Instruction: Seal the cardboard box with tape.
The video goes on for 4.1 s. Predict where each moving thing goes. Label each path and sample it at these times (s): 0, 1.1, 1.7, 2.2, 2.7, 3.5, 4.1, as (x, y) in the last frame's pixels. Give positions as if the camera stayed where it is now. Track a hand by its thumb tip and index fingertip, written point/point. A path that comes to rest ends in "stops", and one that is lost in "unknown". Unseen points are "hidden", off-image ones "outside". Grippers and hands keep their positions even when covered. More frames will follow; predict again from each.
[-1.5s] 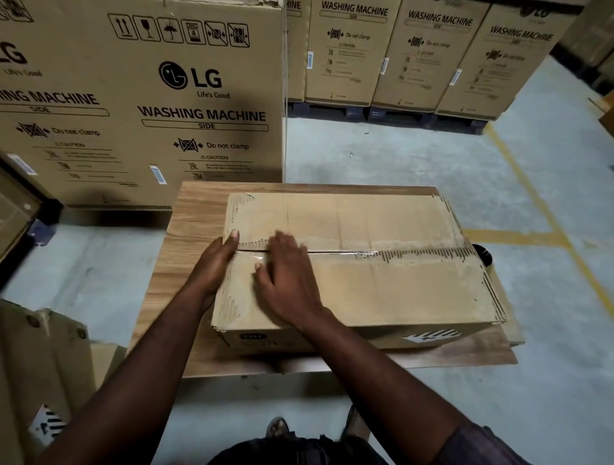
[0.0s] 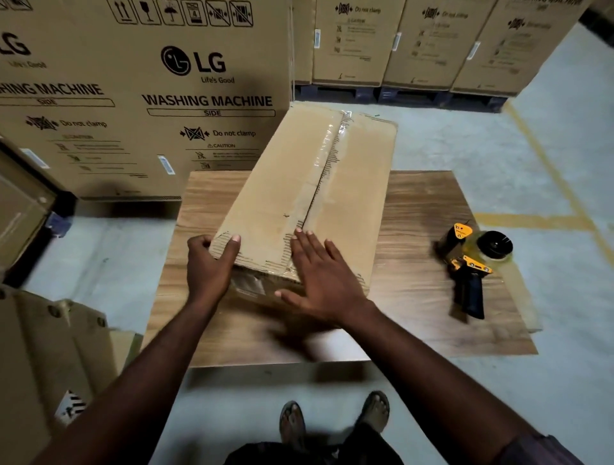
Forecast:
large brown cardboard box: (312, 199) (371, 208) stops
orange and black tape dispenser with tape roll: (475, 261) (475, 261) (485, 259) (483, 259) (520, 189) (442, 244) (389, 261)
left hand: (235, 236)/(214, 239) (381, 302)/(379, 251) (380, 305)/(379, 246) (382, 305)/(377, 247) (392, 307)/(377, 246) (413, 305)/(405, 297) (334, 294)/(342, 295)
right hand: (278, 286)/(296, 233) (405, 299)/(396, 244) (475, 276)/(468, 286) (468, 277)/(473, 282) (484, 226)/(488, 230) (447, 281)/(445, 248) (423, 288)/(444, 291)

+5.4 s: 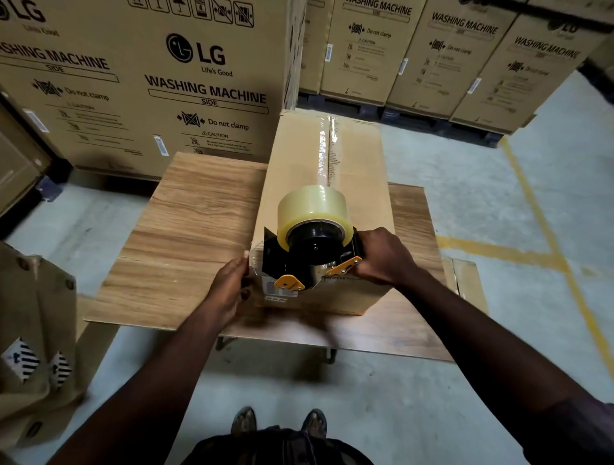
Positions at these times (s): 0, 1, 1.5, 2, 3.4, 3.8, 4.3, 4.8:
orange and black tape dispenser with tape roll: (309, 242) (364, 246) (367, 247) (409, 257) (443, 274) (408, 308) (446, 296) (433, 292)
left hand: (247, 259)/(256, 264) (262, 249)/(256, 241) (308, 266)/(310, 255) (312, 262)/(315, 258) (354, 269)/(354, 267) stops
right hand: (348, 261)/(354, 252) (392, 275)/(405, 282) (393, 276)/(394, 286) (431, 281)/(442, 292) (468, 301)/(476, 303) (443, 325)/(450, 323) (418, 313)/(426, 321) (415, 271)/(395, 265)

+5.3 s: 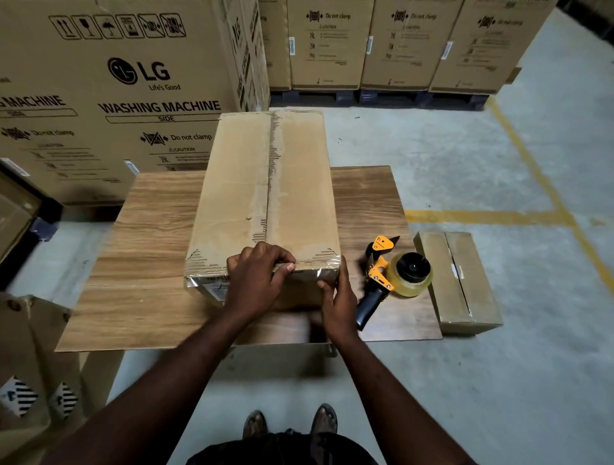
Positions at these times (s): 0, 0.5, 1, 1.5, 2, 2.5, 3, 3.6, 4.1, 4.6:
left hand: (290, 263)/(289, 260) (297, 274)/(290, 261) (296, 279)/(289, 259) (296, 275)/(288, 261) (289, 277)/(286, 262) (264, 276)/(261, 266) (231, 281)/(230, 263) (214, 284)/(209, 266) (204, 284)/(180, 268) (199, 296)/(191, 285)
right hand: (322, 279)/(338, 256) (336, 272)/(320, 251) (354, 278)/(321, 253) (318, 279)/(322, 261) (308, 273)/(311, 263) (278, 272)/(285, 268) (264, 277)/(269, 268) (245, 280)/(249, 269) (210, 275)/(219, 268) (175, 281)/(192, 273)

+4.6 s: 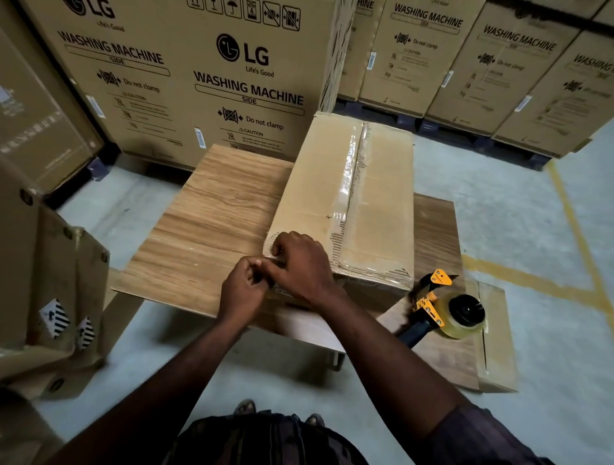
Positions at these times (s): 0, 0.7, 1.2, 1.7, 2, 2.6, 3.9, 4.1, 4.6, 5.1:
large brown cardboard box: (347, 208) (347, 208) (347, 208) (347, 208) (347, 208) (348, 210) (304, 228) (304, 226) (303, 218) (304, 212)
left hand: (269, 278)/(266, 265) (257, 294)/(269, 287) (248, 264)/(248, 241) (270, 251)/(273, 238) (281, 257)/(285, 224) (276, 242)/(262, 220) (297, 245)/(293, 220) (286, 238)/(276, 218) (231, 230)/(213, 210) (239, 236)/(218, 216)
right hand: (260, 258)/(276, 255) (280, 271)/(277, 253) (277, 269)/(282, 255) (344, 299)/(358, 266) (338, 289)/(365, 261) (393, 272)/(417, 271) (379, 318)/(369, 269) (385, 316)/(390, 272) (387, 251)/(385, 247) (334, 241)/(353, 221)

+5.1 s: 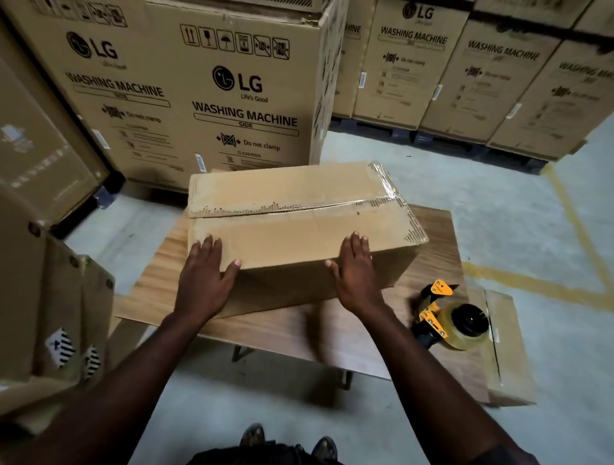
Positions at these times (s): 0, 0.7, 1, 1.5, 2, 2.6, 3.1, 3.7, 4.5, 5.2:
large brown cardboard box: (299, 230) (326, 224) (324, 222) (344, 227) stops
orange and black tape dispenser with tape roll: (447, 319) (447, 319) (447, 319) (447, 319) (447, 319) (448, 321) (459, 308) (464, 239) (338, 282) (318, 262)
left hand: (236, 258)/(215, 239) (246, 241)/(245, 229) (265, 260)/(258, 240) (329, 309)/(316, 271) (312, 301)/(321, 279) (322, 293)/(314, 280) (317, 292)/(322, 281) (330, 248)/(352, 263) (288, 298)/(300, 296) (254, 274)/(255, 278)
right hand: (330, 258)/(348, 237) (257, 287)/(264, 251) (286, 291)/(287, 259) (377, 280)/(363, 279) (405, 270)/(384, 280) (415, 328)/(411, 335) (431, 315)/(437, 321) (409, 275)/(428, 258) (353, 309)/(359, 306) (344, 290)/(357, 284)

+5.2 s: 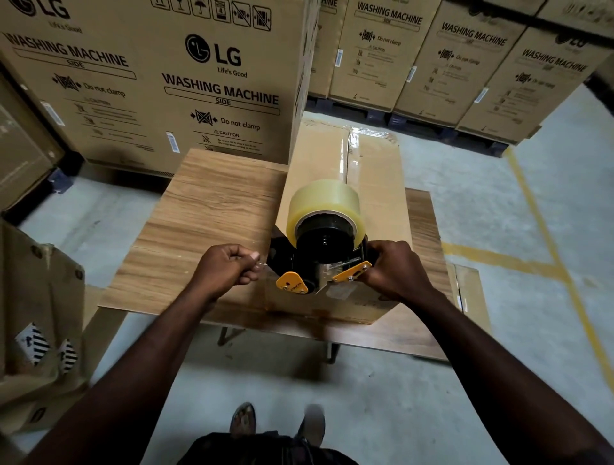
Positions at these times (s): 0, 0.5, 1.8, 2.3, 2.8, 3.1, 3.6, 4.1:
orange and black tape dispenser with tape roll: (319, 242) (320, 246) (386, 261) (385, 263) (447, 278) (454, 277) (478, 285) (441, 300)
left hand: (254, 255)/(256, 260) (262, 275)/(266, 284) (277, 260)/(283, 256) (324, 273)/(329, 270) (346, 276)/(362, 276) (381, 279)/(390, 275) stops
right hand: (346, 267)/(358, 261) (348, 268)/(359, 265) (406, 293)/(418, 297) (403, 293)/(414, 299) (454, 301)/(448, 291) (454, 303)/(454, 297) (482, 311)/(487, 317) (451, 331)/(461, 336)

